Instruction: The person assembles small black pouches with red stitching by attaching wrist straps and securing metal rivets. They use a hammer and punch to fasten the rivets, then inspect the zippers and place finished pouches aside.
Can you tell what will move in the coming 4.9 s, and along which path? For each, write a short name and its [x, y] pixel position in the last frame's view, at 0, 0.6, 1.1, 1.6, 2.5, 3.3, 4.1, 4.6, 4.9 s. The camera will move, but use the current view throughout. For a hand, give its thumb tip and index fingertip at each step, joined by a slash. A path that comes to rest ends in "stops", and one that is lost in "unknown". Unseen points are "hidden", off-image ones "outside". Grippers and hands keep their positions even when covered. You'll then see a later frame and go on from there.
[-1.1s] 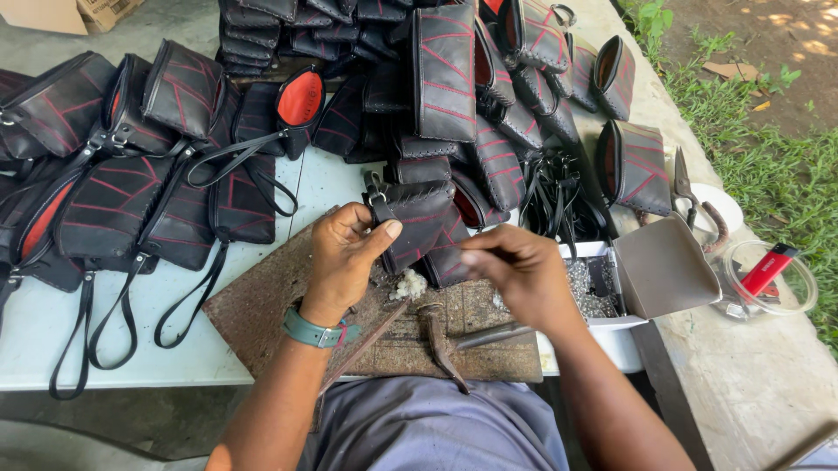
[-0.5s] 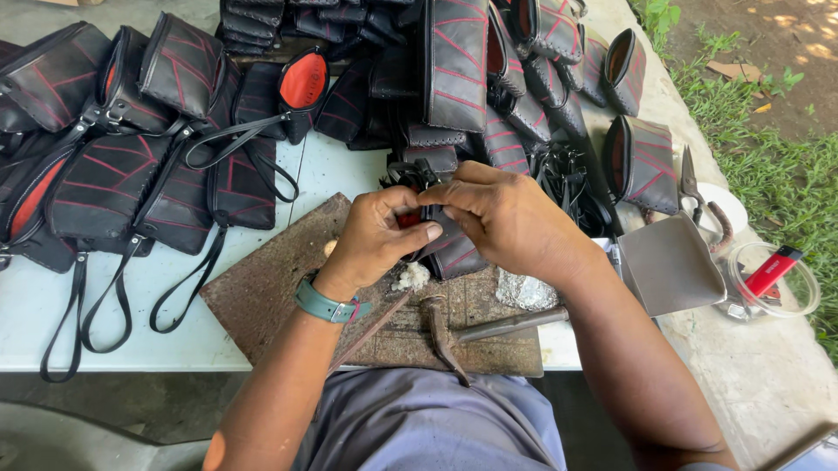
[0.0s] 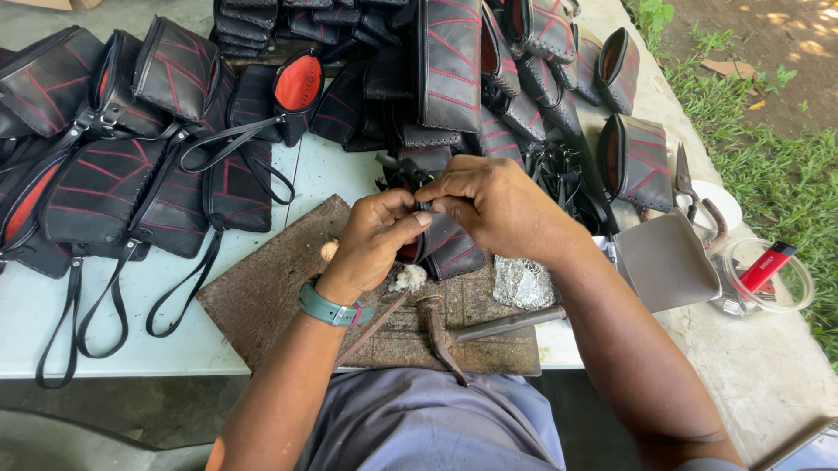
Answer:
black pouch with red stitching and wrist strap: [419, 199] [423, 199] [437, 194] [442, 201] [436, 221] [458, 227] [447, 227] [446, 258] [445, 273]
left hand: [426, 216]/[427, 218] [435, 218]/[430, 224] [430, 213]/[433, 216] [433, 224]/[427, 227] [436, 243]/[438, 240] [442, 263]/[441, 259] [457, 273]/[446, 263] [455, 292]/[448, 285] [423, 279]/[426, 279]
right hand: [438, 206]/[421, 193] [459, 208]/[460, 192] [459, 230]/[442, 208] [447, 231]/[451, 213] [449, 241]/[456, 240] [464, 271]/[478, 245] [467, 265]/[499, 226] [457, 282]/[469, 229] [470, 294]/[479, 236]

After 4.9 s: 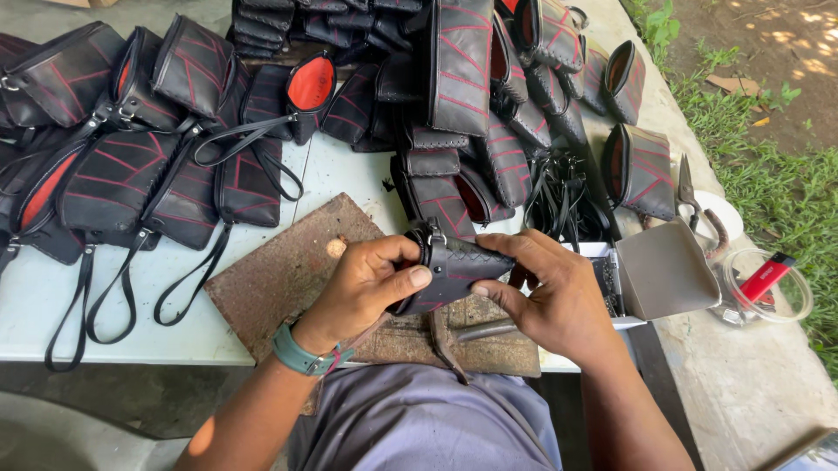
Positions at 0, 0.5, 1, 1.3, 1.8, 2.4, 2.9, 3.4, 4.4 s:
black pouch with red stitching and wrist strap: [448, 272] [425, 337] [414, 349] [333, 412] [294, 412] [298, 390] [280, 396] [288, 405] [290, 395]
square reddish-brown board: [299, 281] [299, 281] [311, 289] [326, 265] [335, 254] [327, 255] stops
short metal punch: [308, 293] [308, 293] [308, 293] [308, 293] [308, 293] [311, 273] [176, 321] [186, 396] [212, 411]
metal hammer: [475, 331] [475, 331] [475, 331] [475, 331] [475, 331] [475, 331] [475, 331] [475, 331] [455, 170]
left hand: [427, 277]/[429, 278] [409, 298]/[413, 296] [291, 366]/[284, 327] [288, 345]/[285, 313] [295, 328]/[293, 299] [349, 280]/[341, 269] [265, 318]/[256, 309] [273, 380]/[272, 370] [291, 377]/[283, 360]
right hand: [472, 294]/[483, 237] [484, 425]/[443, 360] [451, 407]/[462, 355] [363, 467]/[382, 433] [308, 436]/[304, 426] [316, 419]/[302, 410] [310, 426]/[293, 414] [308, 438]/[294, 422] [434, 261]/[460, 229]

